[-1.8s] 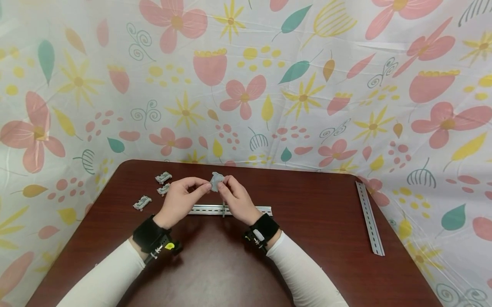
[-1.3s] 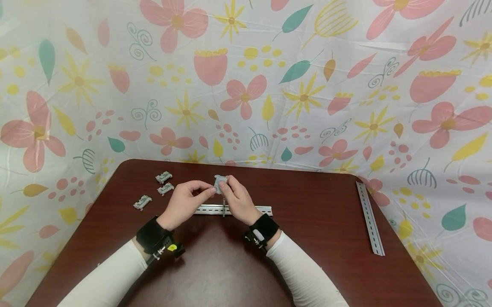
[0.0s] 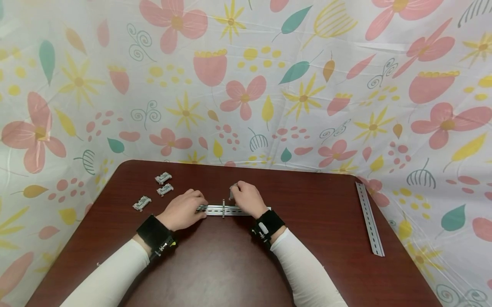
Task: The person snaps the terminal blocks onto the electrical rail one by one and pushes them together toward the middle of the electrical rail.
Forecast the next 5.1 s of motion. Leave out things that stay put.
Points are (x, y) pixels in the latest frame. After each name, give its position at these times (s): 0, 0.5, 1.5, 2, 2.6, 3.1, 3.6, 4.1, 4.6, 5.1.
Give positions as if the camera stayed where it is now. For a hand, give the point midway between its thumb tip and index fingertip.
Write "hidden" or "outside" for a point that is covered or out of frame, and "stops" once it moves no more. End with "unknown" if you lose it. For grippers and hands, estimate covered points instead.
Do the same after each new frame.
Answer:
gray terminal block: (233, 192) (233, 202) (230, 207) (228, 209) hidden hidden hidden hidden hidden hidden
left hand: (214, 212) (214, 214) (214, 213) (214, 214) (214, 214) (214, 214) (214, 214) (214, 214) (209, 205) (180, 191)
right hand: (242, 191) (242, 199) (235, 205) (237, 209) (238, 212) stops

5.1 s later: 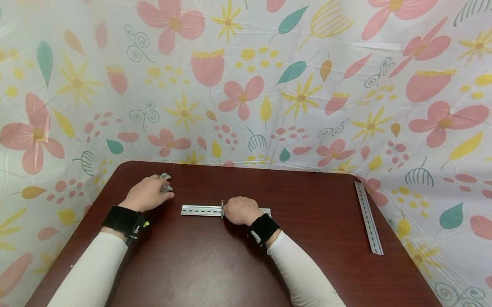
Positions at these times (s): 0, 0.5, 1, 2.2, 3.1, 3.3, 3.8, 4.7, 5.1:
gray terminal block: (141, 204) (141, 204) (144, 202) (148, 198) (166, 184) (171, 186) (184, 190) (209, 191) (214, 194)
left hand: (179, 191) (159, 191) (152, 207) (154, 202) (176, 185) (181, 187) (194, 192) (219, 192) (222, 195)
right hand: (237, 214) (237, 214) (237, 214) (236, 213) (236, 214) (237, 213) (238, 212) (236, 193) (231, 196)

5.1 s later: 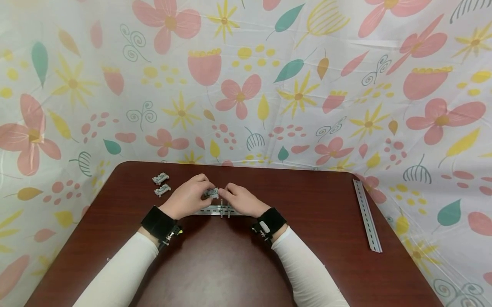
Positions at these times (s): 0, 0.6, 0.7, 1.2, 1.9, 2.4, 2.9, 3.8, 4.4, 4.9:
gray terminal block: (212, 194) (215, 193) (216, 193) (219, 187) (219, 182) (220, 176) (223, 176) (228, 177) (231, 178) (234, 183)
left hand: (221, 195) (225, 195) (225, 195) (223, 192) (221, 186) (221, 180) (225, 180) (226, 190) (220, 209) (220, 211)
right hand: (230, 195) (230, 196) (231, 195) (233, 190) (233, 184) (235, 179) (234, 180) (238, 179) (240, 179) (245, 183)

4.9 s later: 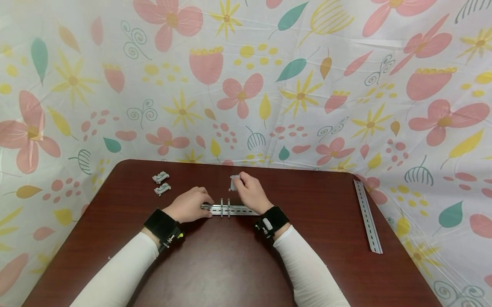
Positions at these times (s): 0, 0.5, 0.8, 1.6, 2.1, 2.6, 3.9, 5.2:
gray terminal block: (234, 182) (235, 193) (235, 199) (234, 205) (233, 207) (233, 209) hidden (235, 208)
right hand: (246, 183) (245, 192) (244, 197) (242, 205) (242, 207) (243, 210) (244, 213) (246, 209)

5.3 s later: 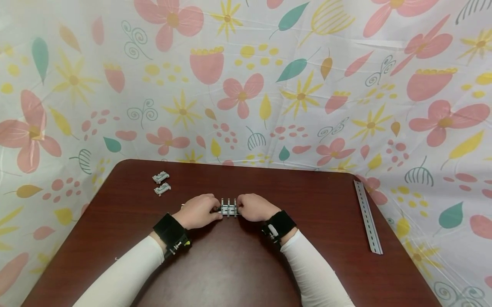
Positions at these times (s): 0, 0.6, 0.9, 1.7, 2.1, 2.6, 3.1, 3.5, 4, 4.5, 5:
short slotted metal rail: (226, 210) (224, 210) (223, 210) (223, 210) (223, 210) (225, 208) (228, 196) (230, 184) (231, 178) stops
gray terminal block: (222, 208) (226, 208) (226, 209) (225, 208) (225, 208) (226, 206) (229, 193) (231, 183) (232, 175) stops
gray terminal block: (228, 208) (228, 208) (228, 209) (227, 208) (227, 208) (228, 206) (231, 193) (233, 183) (233, 175) stops
gray terminal block: (235, 208) (231, 208) (229, 209) (229, 208) (229, 208) (230, 206) (233, 193) (234, 183) (235, 175) stops
left hand: (228, 215) (232, 216) (231, 217) (213, 206) (204, 212) (200, 206) (205, 193) (207, 183) (208, 174) stops
right hand: (246, 209) (241, 209) (239, 210) (261, 196) (263, 211) (265, 213) (266, 199) (266, 188) (266, 180) (266, 177) (269, 176)

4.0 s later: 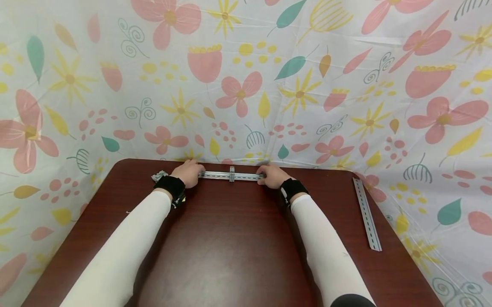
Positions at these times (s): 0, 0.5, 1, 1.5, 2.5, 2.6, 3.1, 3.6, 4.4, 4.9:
long slotted metal rail: (366, 212) (366, 212) (366, 212) (366, 212) (366, 212) (366, 212) (366, 212) (367, 214) (349, 211) (330, 208)
left hand: (207, 173) (208, 171) (206, 172) (228, 169) (287, 201) (291, 203) (306, 216) (305, 220) (297, 214) (290, 206)
right hand: (265, 179) (265, 175) (268, 175) (294, 185) (369, 209) (370, 213) (369, 220) (372, 220) (357, 216) (336, 210)

